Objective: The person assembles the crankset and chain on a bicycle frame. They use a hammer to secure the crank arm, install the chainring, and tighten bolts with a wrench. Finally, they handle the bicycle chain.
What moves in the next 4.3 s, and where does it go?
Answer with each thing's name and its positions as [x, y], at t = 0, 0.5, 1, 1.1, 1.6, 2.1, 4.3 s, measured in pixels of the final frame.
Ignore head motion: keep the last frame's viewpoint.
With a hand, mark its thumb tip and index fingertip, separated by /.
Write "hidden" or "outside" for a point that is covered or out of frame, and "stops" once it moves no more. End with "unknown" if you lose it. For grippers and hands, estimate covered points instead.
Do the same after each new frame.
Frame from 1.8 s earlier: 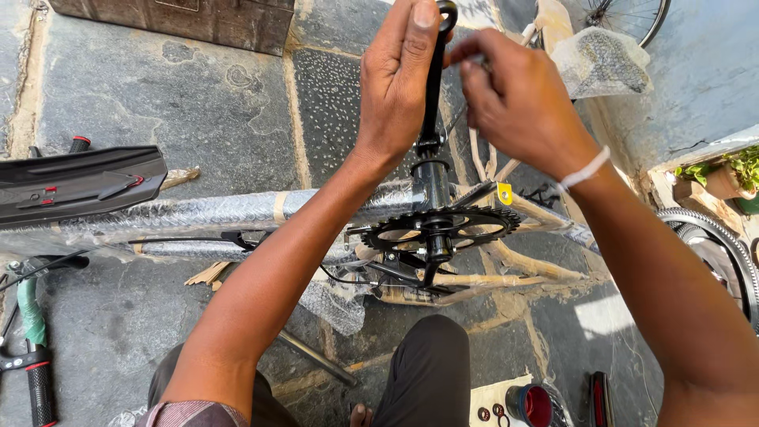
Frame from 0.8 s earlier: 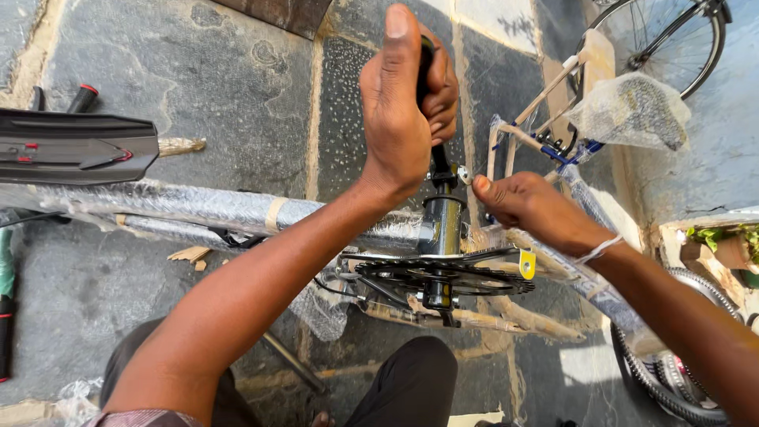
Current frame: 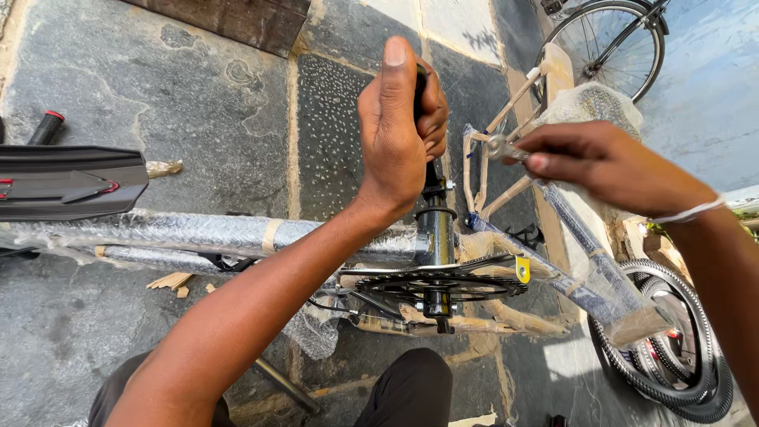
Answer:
small silver wrench: [515, 153] [482, 159] [452, 164] [449, 165] [469, 194] [587, 280] [295, 378]
black crankset with chainring: [436, 283] [433, 285] [430, 286] [427, 285] [436, 294] [444, 226] hidden
left hand: [391, 66]/[422, 116] [379, 52]/[417, 107] [389, 46]/[425, 101] [394, 45]/[423, 106] [433, 71]/[451, 123] [265, 122]/[292, 131] unknown
right hand: [535, 158]/[514, 157] [485, 143]/[447, 143] [439, 172]/[459, 140] [437, 173]/[455, 150] [487, 177]/[486, 194] [594, 289]/[573, 298] [303, 387]/[310, 380]

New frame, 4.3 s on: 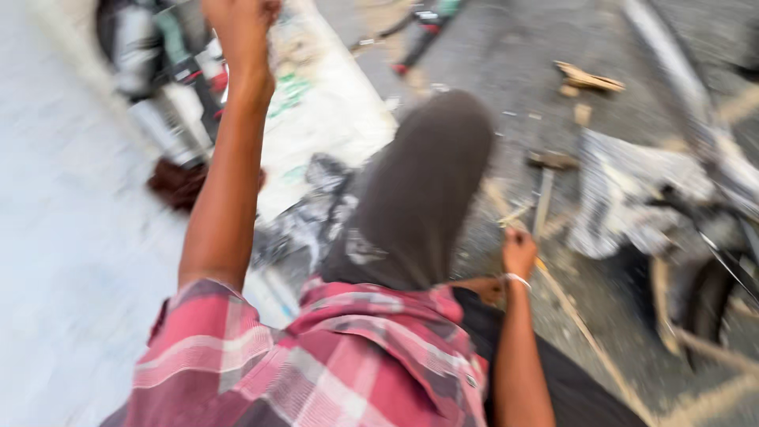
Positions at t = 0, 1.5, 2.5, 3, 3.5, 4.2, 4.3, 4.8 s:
small silver wrench: [514, 217] hidden hidden [531, 229] stops
bicycle chain: hidden outside [560, 195] [552, 117] [667, 280] [554, 303] [556, 301] [595, 324]
clear plastic chain bag: hidden outside [558, 189] [552, 117] [665, 273] hidden hidden hidden
small clear parts packet: hidden outside [522, 254] [444, 262] hidden hidden hidden hidden
right hand: [507, 228]/[509, 233] [655, 135]/[681, 118] [556, 281]/[538, 270] [454, 307]/[451, 310] outside/[665, 368] [617, 351]/[587, 279] [616, 341]/[582, 275] [645, 349]/[631, 319]

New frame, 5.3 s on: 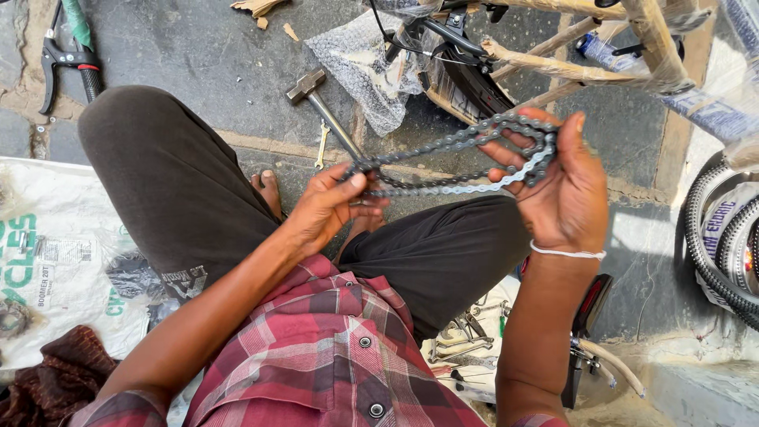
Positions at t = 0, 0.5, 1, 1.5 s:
bicycle chain: [457, 160] [421, 157] [461, 146] [451, 150]
left hand: [360, 178]/[373, 175] [308, 95]/[318, 89] [298, 12]/outside [316, 69]/[323, 41]
right hand: [586, 117]/[525, 115] [547, 139]/[502, 138] [672, 149]/[614, 150] [651, 135]/[628, 130]

